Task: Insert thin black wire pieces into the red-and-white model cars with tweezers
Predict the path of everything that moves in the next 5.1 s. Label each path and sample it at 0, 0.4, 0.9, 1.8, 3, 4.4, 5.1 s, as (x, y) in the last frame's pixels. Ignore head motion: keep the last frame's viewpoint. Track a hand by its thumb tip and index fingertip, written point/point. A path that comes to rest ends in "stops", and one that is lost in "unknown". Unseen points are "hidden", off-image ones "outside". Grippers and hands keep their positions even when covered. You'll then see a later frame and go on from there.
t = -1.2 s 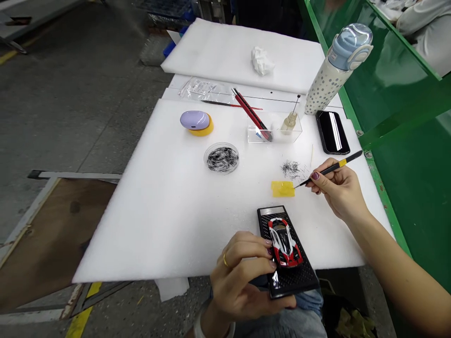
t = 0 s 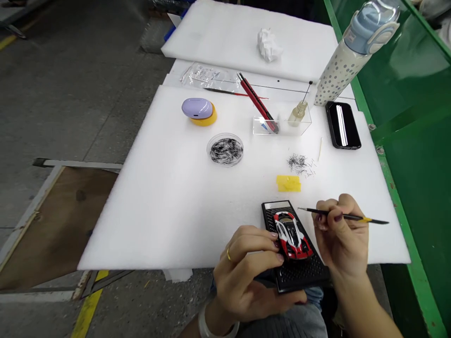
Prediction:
red-and-white model car on black base: (293, 241) (295, 241) (296, 242) (295, 244) (295, 245) outside outside
black tweezers with yellow band: (345, 216) (342, 235) (340, 234) (340, 235) (352, 230) hidden (445, 268)
left hand: (310, 302)/(282, 262) (315, 303)/(283, 262) (319, 302)/(284, 261) stops
right hand: (332, 209)/(336, 218) (328, 227)/(334, 240) (327, 228)/(333, 242) (324, 229)/(332, 242) (349, 225)/(348, 234) unknown

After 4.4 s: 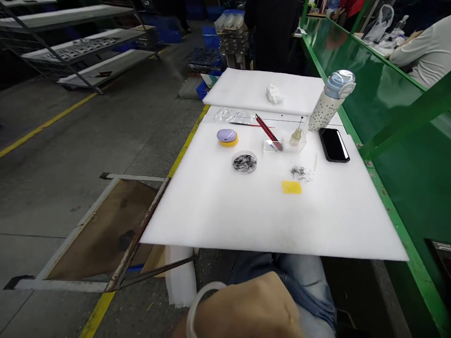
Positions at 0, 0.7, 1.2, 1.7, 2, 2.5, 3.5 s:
black tweezers with yellow band: hidden (414, 243) (335, 207) (337, 211) stops

